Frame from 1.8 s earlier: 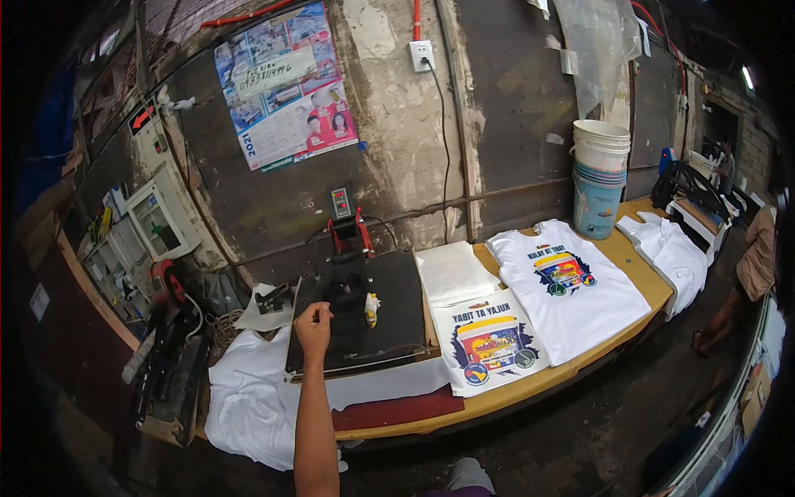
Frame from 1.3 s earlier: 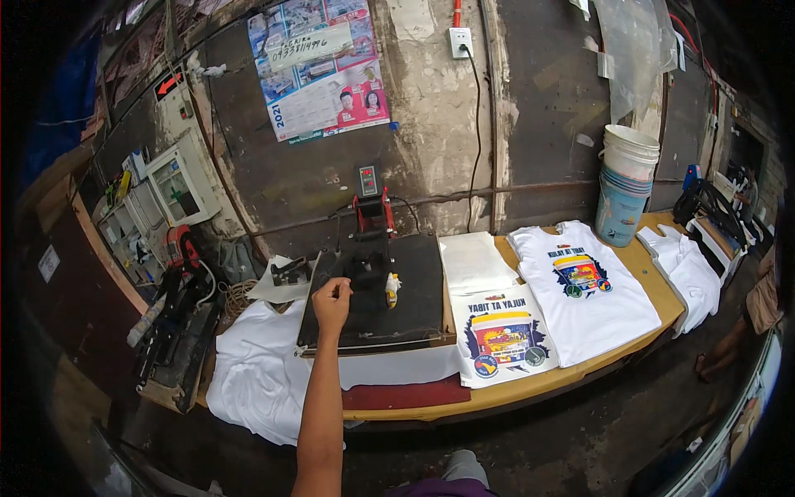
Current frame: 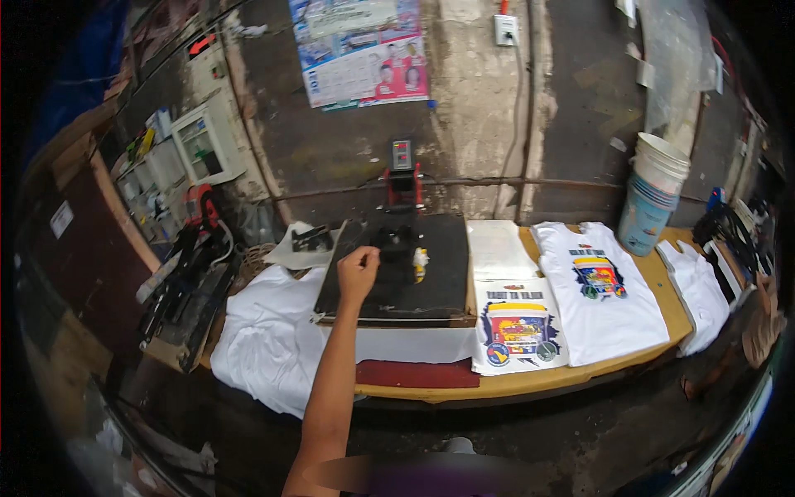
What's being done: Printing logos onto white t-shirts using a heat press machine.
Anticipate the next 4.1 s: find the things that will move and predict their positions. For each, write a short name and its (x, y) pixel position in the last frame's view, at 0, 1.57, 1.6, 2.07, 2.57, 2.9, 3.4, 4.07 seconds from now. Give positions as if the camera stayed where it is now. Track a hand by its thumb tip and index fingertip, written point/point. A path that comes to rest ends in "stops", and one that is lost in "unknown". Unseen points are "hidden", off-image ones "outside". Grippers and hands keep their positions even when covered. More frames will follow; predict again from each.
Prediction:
left hand: (375, 252)/(375, 252) (387, 251)/(389, 250) (390, 250)/(391, 249) (383, 251)/(385, 251) stops

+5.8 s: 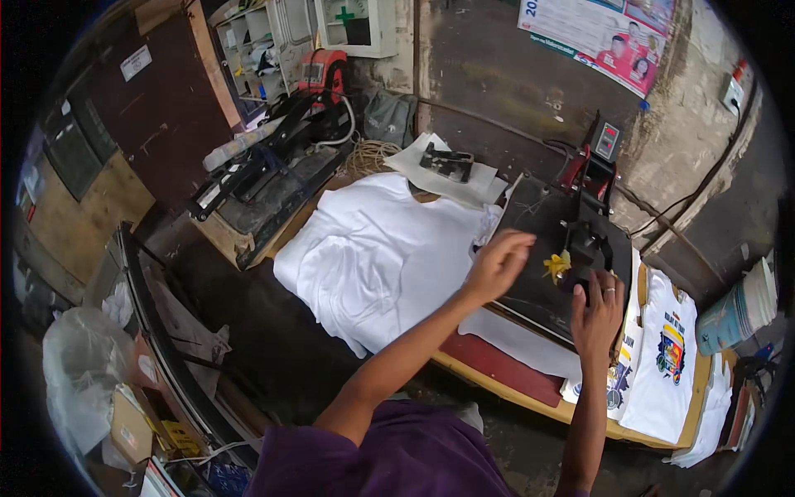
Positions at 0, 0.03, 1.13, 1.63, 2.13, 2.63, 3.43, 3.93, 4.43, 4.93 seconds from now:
left hand: (525, 255)/(530, 239) (500, 255)/(504, 241) (408, 297)/(396, 274) stops

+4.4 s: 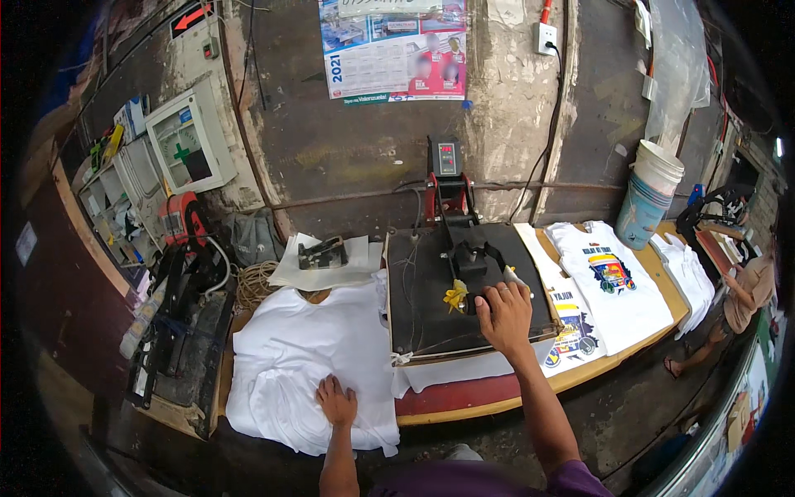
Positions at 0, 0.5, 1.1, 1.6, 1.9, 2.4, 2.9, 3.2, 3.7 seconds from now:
black heat press lid with handle: (466, 285) (466, 285) (465, 286) (471, 282) (473, 281) (473, 282) (474, 281) (474, 279) (475, 269)
left hand: (348, 391)/(334, 380) (349, 391)/(335, 379) (348, 391)/(334, 379) (346, 393)/(331, 381) (344, 393)/(330, 381) (345, 393)/(331, 380) (345, 393)/(332, 380) (341, 387)/(331, 378) (508, 318)/(498, 279)
right hand: (480, 300)/(488, 293) (482, 298)/(489, 292) (481, 300)/(489, 292) (477, 302)/(487, 299) (478, 303)/(486, 297) (477, 303)/(486, 299) (477, 303)/(487, 299) (473, 305)/(486, 298) (476, 321)/(474, 303)

